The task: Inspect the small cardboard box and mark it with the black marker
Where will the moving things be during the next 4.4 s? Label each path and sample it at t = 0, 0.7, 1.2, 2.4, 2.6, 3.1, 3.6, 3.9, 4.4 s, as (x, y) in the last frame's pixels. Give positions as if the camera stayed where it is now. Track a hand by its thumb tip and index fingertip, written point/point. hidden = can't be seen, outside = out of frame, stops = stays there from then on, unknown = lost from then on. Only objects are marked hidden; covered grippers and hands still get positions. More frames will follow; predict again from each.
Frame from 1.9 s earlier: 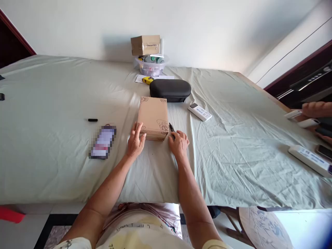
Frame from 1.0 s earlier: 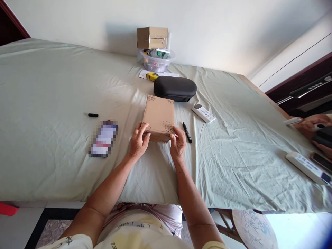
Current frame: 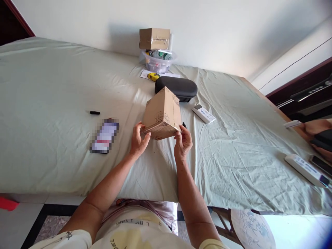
small cardboard box with scribbled corners: (162, 114) (157, 113) (159, 113) (161, 113) (162, 113) (160, 114) (156, 118) (157, 119) (154, 118)
left hand: (149, 131)/(144, 128) (147, 130)/(143, 121) (147, 130)/(145, 123) (144, 132)/(143, 121) (144, 129)/(144, 121) (139, 127)/(142, 122) (140, 128)/(144, 125) (150, 132)/(146, 129) (147, 130)/(145, 126)
right hand: (178, 132)/(179, 125) (162, 139)/(161, 137) (157, 137)/(164, 138) (160, 135)/(165, 132) (163, 134)/(174, 124) (174, 133)/(176, 128) (166, 133)/(167, 136) (166, 133)/(169, 138) (165, 133)/(165, 138)

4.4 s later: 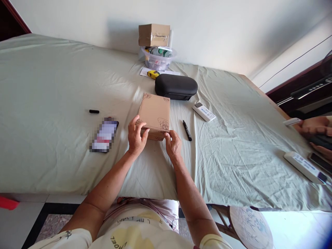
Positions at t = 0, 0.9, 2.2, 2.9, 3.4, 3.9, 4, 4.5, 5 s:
small cardboard box with scribbled corners: (155, 116) (155, 116) (155, 116) (155, 115) (155, 116) (161, 115) stops
left hand: (148, 129)/(145, 124) (143, 128)/(146, 125) (143, 128)/(146, 124) (146, 129)/(146, 123) (147, 130)/(147, 121) (150, 133)/(151, 122) (153, 134)/(151, 123) (147, 130)/(147, 122) (144, 128)/(145, 120)
right hand: (166, 132)/(165, 137) (164, 132)/(166, 135) (166, 133)/(167, 123) (165, 133)/(167, 123) (161, 135)/(164, 126) (155, 139)/(153, 127) (157, 138)/(155, 127) (173, 132)/(179, 120) (173, 131)/(187, 121)

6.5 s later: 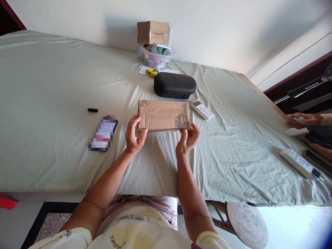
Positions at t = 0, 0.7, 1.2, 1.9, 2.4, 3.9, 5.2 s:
small cardboard box with scribbled corners: (163, 116) (161, 117) (159, 116) (160, 115) (162, 109) (159, 114) (153, 111)
left hand: (145, 129)/(140, 117) (143, 127)/(139, 115) (143, 125)/(134, 113) (147, 128)/(136, 117) (159, 138)/(158, 137) (152, 132)/(147, 117) (146, 127)/(142, 114)
right hand: (186, 130)/(191, 124) (177, 128)/(179, 126) (169, 132)/(172, 130) (169, 132)/(173, 125) (165, 132)/(168, 122) (168, 132)/(173, 119) (160, 135)/(160, 135)

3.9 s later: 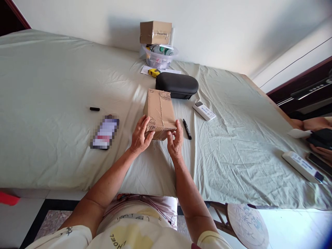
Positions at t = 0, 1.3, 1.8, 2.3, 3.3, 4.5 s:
small cardboard box with scribbled corners: (160, 114) (155, 111) (154, 110) (154, 110) (163, 115) (163, 115)
left hand: (153, 132)/(148, 117) (147, 127)/(143, 114) (145, 125)/(142, 112) (144, 125)/(141, 112) (152, 131)/(152, 118) (153, 132)/(152, 119)
right hand: (169, 132)/(174, 119) (161, 135)/(161, 135) (160, 135)/(159, 133) (162, 131)/(160, 135) (169, 133)/(178, 119) (172, 131)/(177, 119)

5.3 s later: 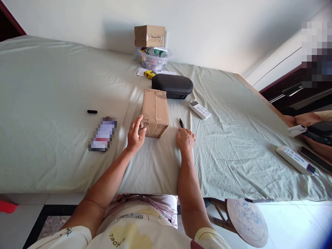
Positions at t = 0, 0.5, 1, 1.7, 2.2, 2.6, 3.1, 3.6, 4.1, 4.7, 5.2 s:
black marker: (183, 125) (172, 128) (188, 135) (178, 138) (184, 138) (180, 126) (172, 128) (183, 135) (173, 134) (172, 133) (176, 133)
left hand: (144, 127)/(142, 115) (148, 128)/(142, 116) (149, 129)/(142, 116) (148, 129)/(143, 115) (146, 128)/(143, 116) (143, 127)/(139, 114) (136, 130)/(137, 117) (147, 130)/(136, 113) (144, 129)/(139, 116) (141, 128)/(140, 118) (141, 129)/(140, 118)
right hand: (179, 132)/(178, 128) (172, 133)/(169, 127) (189, 136)/(185, 129) (176, 138)/(175, 137) (185, 138)/(184, 137) (177, 127)/(178, 123) (171, 131)/(170, 126) (184, 136)/(180, 130) (172, 134)/(170, 131) (170, 133)/(169, 130) (175, 134)/(173, 131)

